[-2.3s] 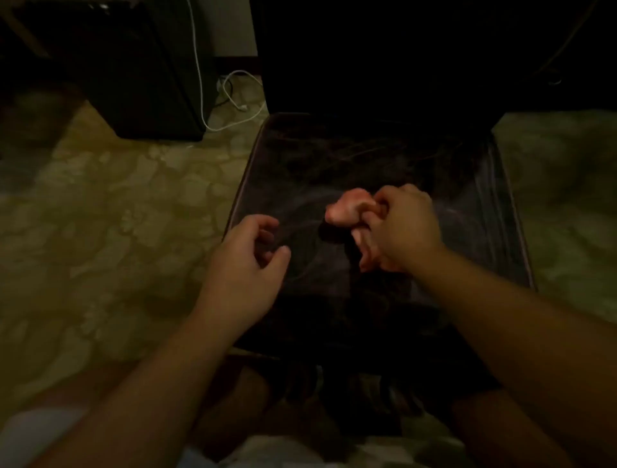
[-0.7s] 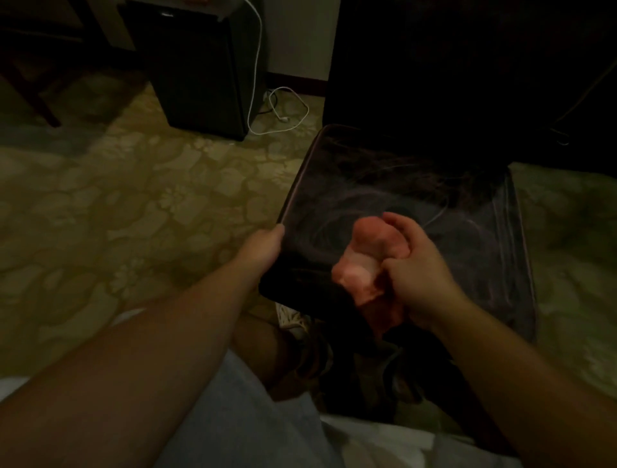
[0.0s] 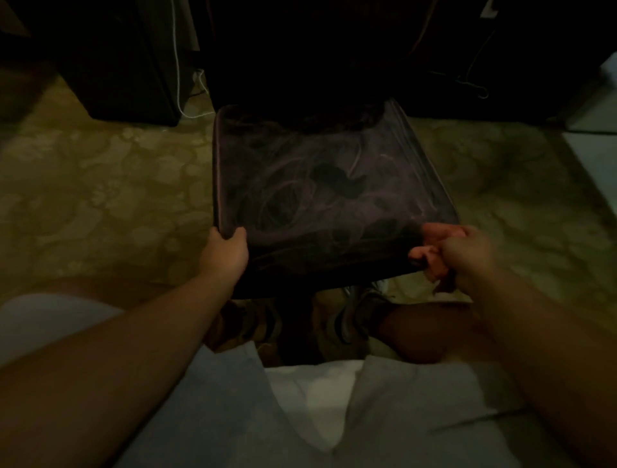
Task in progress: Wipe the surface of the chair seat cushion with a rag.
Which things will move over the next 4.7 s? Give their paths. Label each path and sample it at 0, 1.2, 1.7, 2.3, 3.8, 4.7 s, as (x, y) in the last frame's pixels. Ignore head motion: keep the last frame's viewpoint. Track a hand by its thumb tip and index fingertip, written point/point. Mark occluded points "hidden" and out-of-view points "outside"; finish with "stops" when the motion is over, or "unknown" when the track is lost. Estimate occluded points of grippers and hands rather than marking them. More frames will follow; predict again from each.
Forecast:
pink rag: (433, 251) (457, 243) (436, 246) (382, 273) (335, 269) (357, 317)
left hand: (240, 225)/(229, 228) (247, 244)/(242, 238) (256, 240)/(248, 236) (260, 247)/(254, 239) (271, 257)/(280, 259) (306, 269)/(299, 269)
right hand: (447, 253)/(432, 239) (471, 233)/(462, 228) (448, 234)/(441, 224) (390, 258)/(394, 257) (330, 280)/(328, 280) (368, 290)/(364, 286)

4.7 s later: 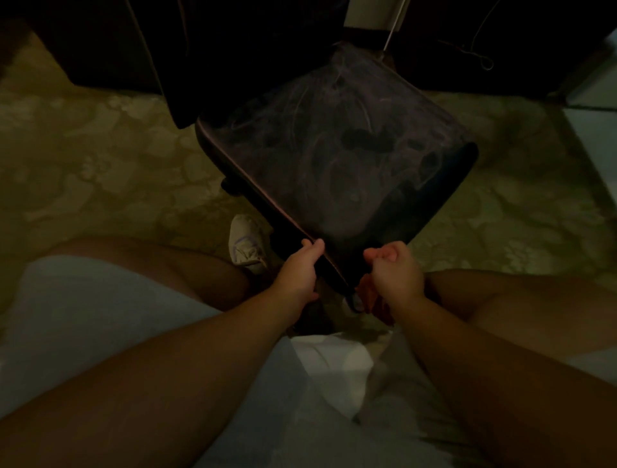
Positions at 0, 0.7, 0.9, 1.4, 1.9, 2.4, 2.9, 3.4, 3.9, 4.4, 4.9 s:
pink rag: (369, 288) (373, 311) (381, 302) (409, 288) (407, 288) (394, 289) (398, 293) (403, 281) (409, 272) (404, 273) (404, 263)
dark padded swivel chair: (328, 154) (330, 152) (335, 150) (351, 145) (353, 143) (354, 143) (349, 142) (350, 142) (348, 138) (348, 134) (342, 132)
left hand: (320, 240)/(311, 241) (337, 245)/(326, 246) (353, 248)/(337, 246) (383, 244)/(364, 244) (381, 244)/(354, 241) (352, 257)/(342, 245) (335, 220)/(326, 227) (341, 225)/(332, 226) (325, 213)/(311, 215) (317, 207)/(313, 207) (305, 207)/(298, 221)
right hand: (380, 261)/(376, 257) (384, 282)/(372, 291) (395, 280)/(389, 280) (428, 269)/(427, 268) (418, 269)/(425, 263) (415, 275)/(419, 270) (423, 267)/(420, 270) (429, 257)/(437, 259) (432, 234)/(435, 246) (426, 242)/(431, 248) (428, 238)/(423, 242)

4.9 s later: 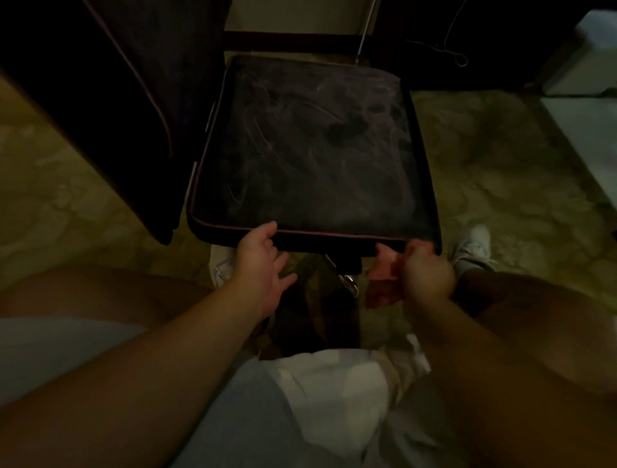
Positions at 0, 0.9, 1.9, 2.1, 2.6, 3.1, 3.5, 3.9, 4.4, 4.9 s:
pink rag: (388, 273) (398, 264) (365, 269) (343, 272) (314, 271) (337, 265) (307, 271) (321, 257) (338, 258) (331, 260)
left hand: (275, 225)/(272, 238) (231, 208)/(237, 211) (210, 227)/(214, 228) (211, 234)/(220, 232) (220, 235)/(225, 235) (218, 237)/(224, 234) (225, 244)/(220, 237) (234, 248)/(228, 234) (227, 239)/(225, 226) (244, 246)/(240, 235)
right hand: (409, 245)/(405, 249) (415, 236)/(427, 233) (376, 234)/(382, 233) (357, 232)/(360, 233) (323, 231)/(332, 237) (350, 229)/(358, 235) (317, 236)/(329, 240) (320, 231)/(332, 234) (347, 225)/(356, 228) (337, 227)/(350, 233)

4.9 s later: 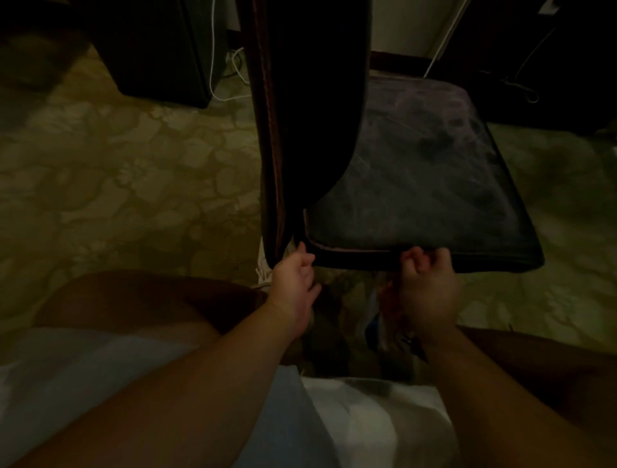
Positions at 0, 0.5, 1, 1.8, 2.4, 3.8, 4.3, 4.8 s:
pink rag: (393, 288) (388, 284) (311, 249) (325, 247) (373, 265) (442, 302) (456, 298) (496, 283)
dark padded swivel chair: (405, 169) (413, 167) (416, 166) (417, 166) (411, 164) (401, 179) (404, 177) (398, 179)
left hand: (312, 259)/(303, 245) (311, 262)/(307, 247) (305, 251)/(321, 243) (310, 245)/(327, 239) (330, 238)/(296, 232) (343, 231)/(306, 197) (407, 303)/(380, 282) (355, 277)/(315, 248)
right hand: (406, 255)/(417, 263) (400, 248)/(412, 257) (305, 253)/(317, 247) (321, 245)/(336, 242) (369, 244)/(381, 246) (433, 284)/(445, 261) (456, 272)/(468, 259) (521, 292)/(525, 265)

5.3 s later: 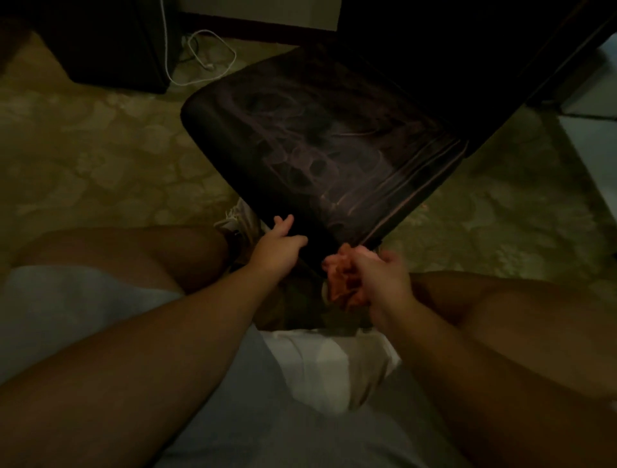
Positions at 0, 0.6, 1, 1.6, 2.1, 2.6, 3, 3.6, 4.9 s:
pink rag: (344, 275) (307, 297) (307, 299) (311, 291) (313, 276) (316, 267) (313, 262) (335, 249) (296, 239)
left hand: (304, 236)/(289, 215) (311, 241)/(295, 243) (305, 243)/(289, 243) (296, 240)/(284, 242) (291, 238)/(278, 235) (284, 237)/(250, 216) (273, 233)/(250, 217) (286, 237)/(243, 231) (271, 256)/(232, 220)
right hand: (351, 252)/(351, 251) (306, 267)/(302, 280) (307, 267)/(300, 269) (311, 276)/(299, 266) (315, 265)/(304, 259) (321, 255)/(309, 252) (318, 250)/(306, 249) (335, 239)/(325, 238) (302, 231)/(299, 230)

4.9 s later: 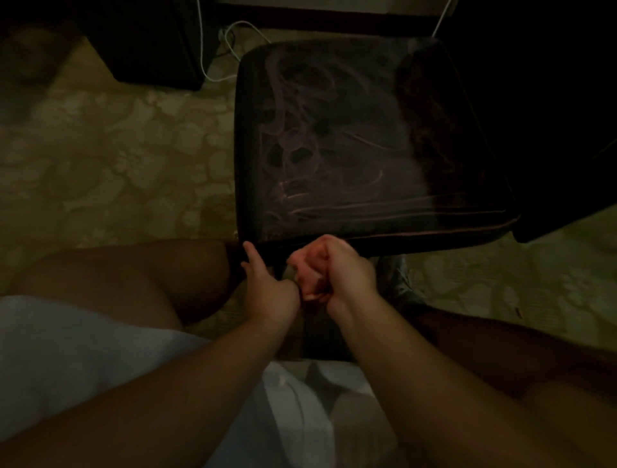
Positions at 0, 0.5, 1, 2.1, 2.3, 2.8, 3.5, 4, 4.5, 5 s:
pink rag: (311, 268) (347, 256) (345, 255) (435, 253) (384, 258) (405, 263) (374, 256) (372, 261) (438, 255) (423, 243)
dark padded swivel chair: (366, 143) (370, 141) (366, 141) (369, 139) (367, 138) (369, 137) (373, 143) (367, 148) (364, 156) (369, 148)
left hand: (284, 283)/(245, 240) (355, 293)/(309, 233) (347, 296)/(327, 229) (352, 283)/(353, 214) (357, 288)/(362, 220) (356, 282)/(362, 218) (369, 290)/(364, 227) (314, 258)/(276, 214) (341, 291)/(331, 235) (357, 290)/(362, 248)
right hand: (319, 260)/(316, 259) (350, 249)/(347, 247) (344, 247)/(335, 244) (444, 232)/(458, 248) (387, 239)/(377, 239) (412, 246)/(416, 255) (378, 241)/(371, 236) (387, 242)/(377, 248) (418, 256)/(440, 242) (423, 263)/(433, 238)

